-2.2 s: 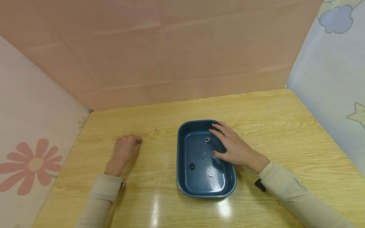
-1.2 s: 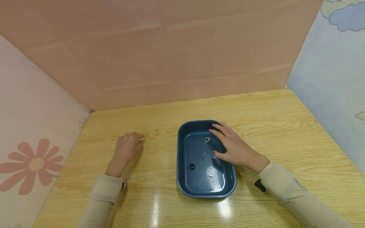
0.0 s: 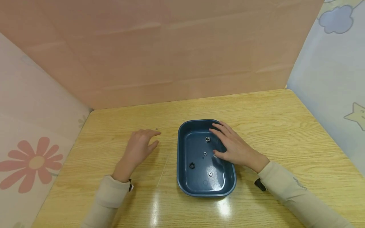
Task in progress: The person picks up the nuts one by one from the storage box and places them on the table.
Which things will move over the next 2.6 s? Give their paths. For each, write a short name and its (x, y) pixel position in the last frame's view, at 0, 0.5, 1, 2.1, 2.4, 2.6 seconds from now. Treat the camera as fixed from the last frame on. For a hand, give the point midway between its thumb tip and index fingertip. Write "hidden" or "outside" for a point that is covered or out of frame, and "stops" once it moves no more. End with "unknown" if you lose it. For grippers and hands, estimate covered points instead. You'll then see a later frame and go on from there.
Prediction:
left hand: (161, 139) (168, 140) (176, 139) (191, 144) stops

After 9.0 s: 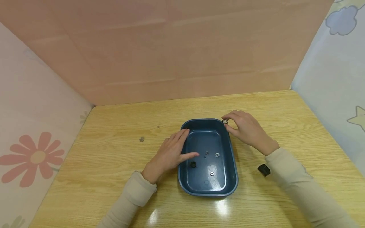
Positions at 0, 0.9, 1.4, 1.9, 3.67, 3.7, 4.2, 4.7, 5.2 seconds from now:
large shiny silver nut: (225, 122) (236, 123) (238, 126) (238, 128) hidden hidden hidden (238, 129) (238, 129)
right hand: (228, 123) (240, 124) (241, 128) (241, 130) (230, 135) (229, 136) (222, 143) (215, 148) (211, 151)

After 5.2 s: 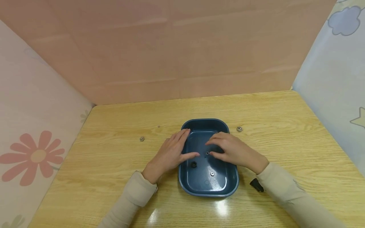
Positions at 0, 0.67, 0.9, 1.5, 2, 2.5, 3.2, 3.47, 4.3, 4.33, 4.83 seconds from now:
small silver nut: (207, 153) (207, 153) (207, 153) (207, 153) (207, 153) (208, 152) (213, 146) (220, 142) (240, 141) (240, 141) (245, 142)
right hand: (212, 151) (208, 153) (209, 154) (209, 155) (211, 156) (211, 156) (216, 148) (224, 145) (245, 143) (245, 143) (249, 144)

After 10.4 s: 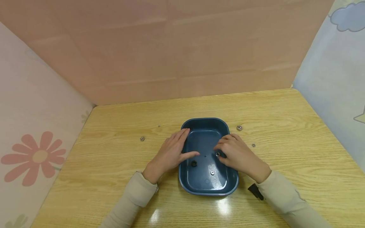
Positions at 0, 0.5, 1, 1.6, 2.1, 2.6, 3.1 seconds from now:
medium silver hex nut: (217, 154) (217, 154) (218, 155) (215, 154) (217, 147) (229, 139) (246, 130)
right hand: (220, 156) (221, 157) (221, 158) (218, 157) (220, 150) (233, 141) (250, 131)

